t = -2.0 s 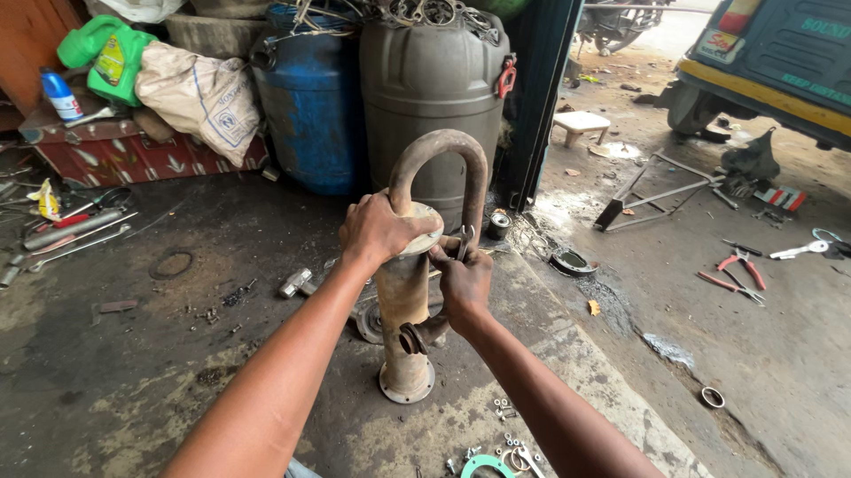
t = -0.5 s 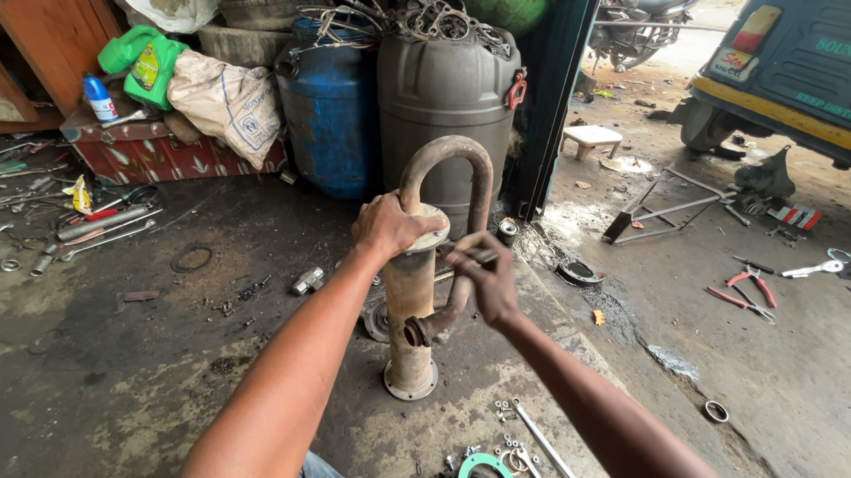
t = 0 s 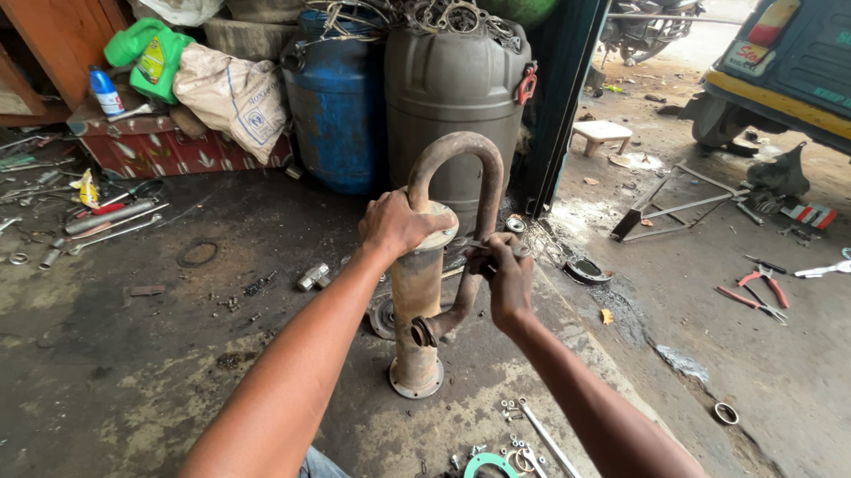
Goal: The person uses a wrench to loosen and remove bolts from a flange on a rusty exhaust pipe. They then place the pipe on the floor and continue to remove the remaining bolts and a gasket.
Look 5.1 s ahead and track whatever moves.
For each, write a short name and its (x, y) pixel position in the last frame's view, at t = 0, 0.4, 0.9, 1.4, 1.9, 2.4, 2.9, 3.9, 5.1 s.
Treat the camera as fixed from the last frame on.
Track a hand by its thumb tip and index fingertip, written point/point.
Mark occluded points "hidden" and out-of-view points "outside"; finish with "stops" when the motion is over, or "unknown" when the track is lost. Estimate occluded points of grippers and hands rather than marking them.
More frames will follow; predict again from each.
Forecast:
small open-end wrench: (480, 246) (481, 271) (480, 265) (479, 238) (483, 256) (466, 274) (478, 261) (462, 276) (472, 275)
right hand: (497, 239)/(489, 245) (466, 264)/(465, 264) (466, 253)/(462, 256) (483, 229)/(466, 232) (488, 246)/(474, 257) (449, 259)/(448, 255) (461, 248)/(450, 251) (449, 254)/(446, 257) (458, 243)/(446, 266)

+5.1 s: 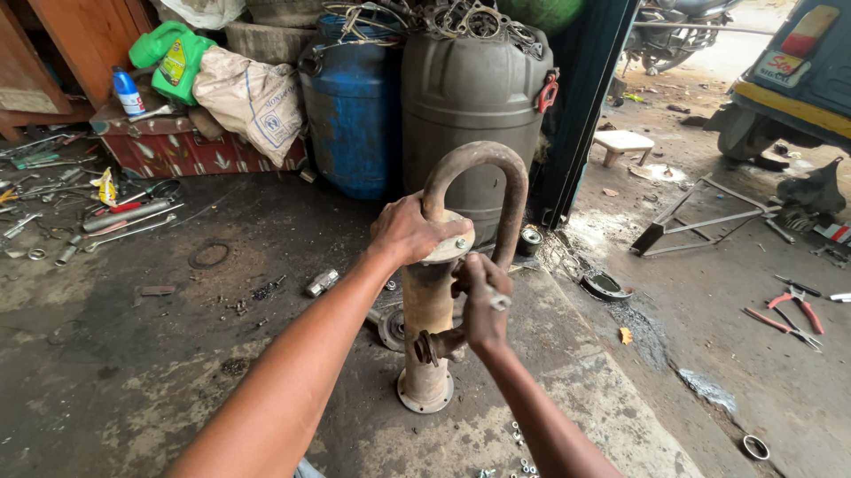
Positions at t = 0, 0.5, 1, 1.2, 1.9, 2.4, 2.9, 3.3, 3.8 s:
small open-end wrench: (489, 292) (478, 270) (504, 283) (482, 305) (478, 273) (484, 263) (494, 277) (460, 289) (491, 269)
left hand: (471, 229)/(443, 214) (461, 217)/(445, 210) (465, 213)/(447, 210) (471, 194)/(428, 200) (455, 203)/(430, 214) (451, 214)/(429, 208) (451, 214)/(434, 216) (450, 213)/(431, 208) (454, 223)/(432, 209)
right hand: (476, 257)/(462, 281) (483, 247)/(489, 277) (504, 260)/(501, 272) (504, 278)/(473, 278) (480, 258)/(470, 267) (481, 261)/(481, 281) (488, 269)/(479, 288) (461, 270)/(444, 279) (484, 263)/(482, 289)

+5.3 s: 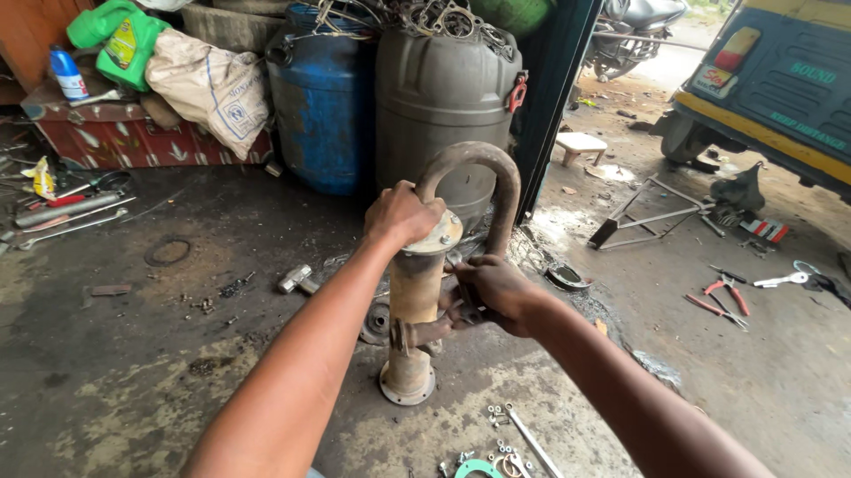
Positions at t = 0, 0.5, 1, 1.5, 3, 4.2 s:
small open-end wrench: (464, 281) (451, 265) (470, 271) (445, 272) (471, 260) (469, 264)
left hand: (439, 204)/(413, 193) (436, 209)/(421, 213) (436, 209)/(416, 203) (438, 207)/(415, 201) (440, 212)/(420, 214) (444, 214)/(431, 219)
right hand: (463, 261)/(450, 277) (452, 259)/(446, 271) (469, 267)/(455, 284) (443, 257)/(437, 270) (474, 258)/(452, 270) (469, 258)/(454, 277)

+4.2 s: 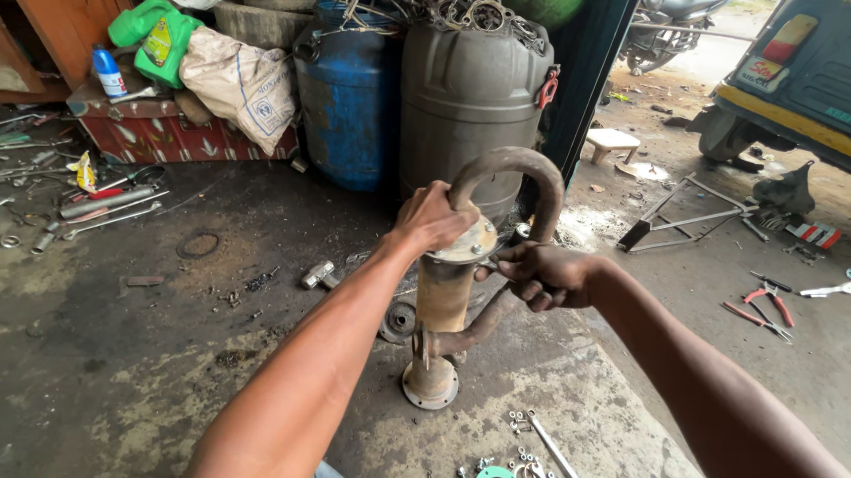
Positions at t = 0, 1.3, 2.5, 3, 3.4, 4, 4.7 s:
small open-end wrench: (497, 267) (497, 266) (467, 274) (501, 273) (498, 274) (497, 271) (502, 263)
left hand: (473, 214)/(458, 219) (476, 207)/(453, 202) (471, 211)/(456, 214) (472, 208)/(446, 201) (471, 204)/(455, 202) (475, 206)/(447, 199) (503, 181)/(477, 189)
right hand: (498, 261)/(482, 280) (497, 261)/(485, 279) (461, 263)/(466, 285) (509, 322)/(486, 288) (493, 282)/(486, 293) (496, 271)/(484, 282) (509, 261)/(492, 277)

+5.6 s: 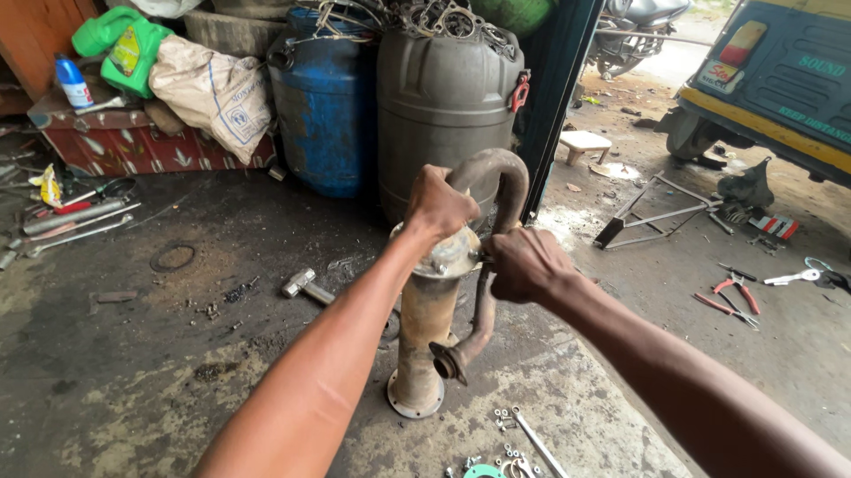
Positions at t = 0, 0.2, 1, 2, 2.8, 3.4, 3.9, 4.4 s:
right hand: (517, 270)/(491, 260) (492, 285)/(497, 270) (486, 260)/(497, 279) (491, 266)/(482, 255) (496, 271)/(489, 268) (494, 273)/(488, 245) (513, 287)/(506, 288) (493, 275)/(495, 270)

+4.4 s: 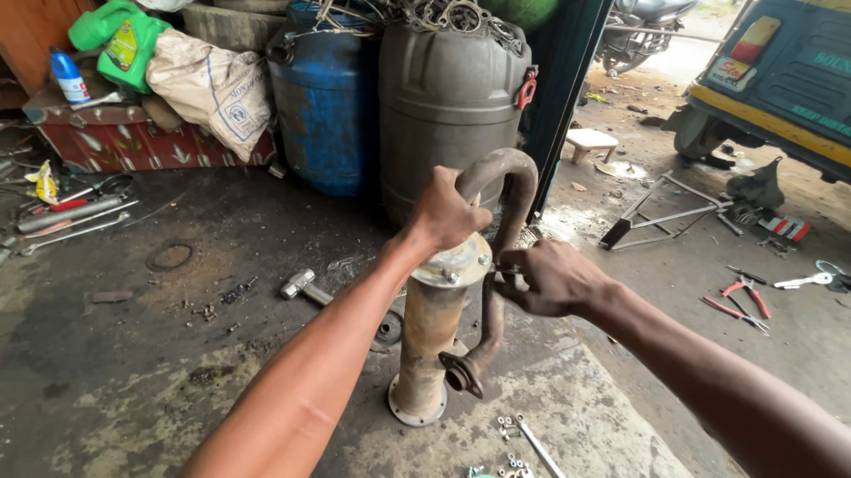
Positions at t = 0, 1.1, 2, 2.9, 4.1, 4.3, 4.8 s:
rusty exhaust muffler with curved pipe: (435, 307) (445, 318) (437, 321) (440, 319) (363, 390) stops
small open-end wrench: (505, 270) (491, 294) (502, 286) (578, 336) (534, 396) (545, 388) (476, 418)
left hand: (481, 210)/(470, 208) (501, 206)/(473, 188) (473, 213)/(466, 192) (529, 236)/(529, 232) (447, 400)/(461, 343) (439, 408)/(455, 350) (445, 417)/(453, 396)
right hand: (503, 288)/(505, 282) (491, 276)/(486, 291) (533, 321)/(513, 312) (555, 334)/(551, 332) (521, 384)/(526, 406) (541, 386)/(537, 395) (478, 429)/(476, 431)

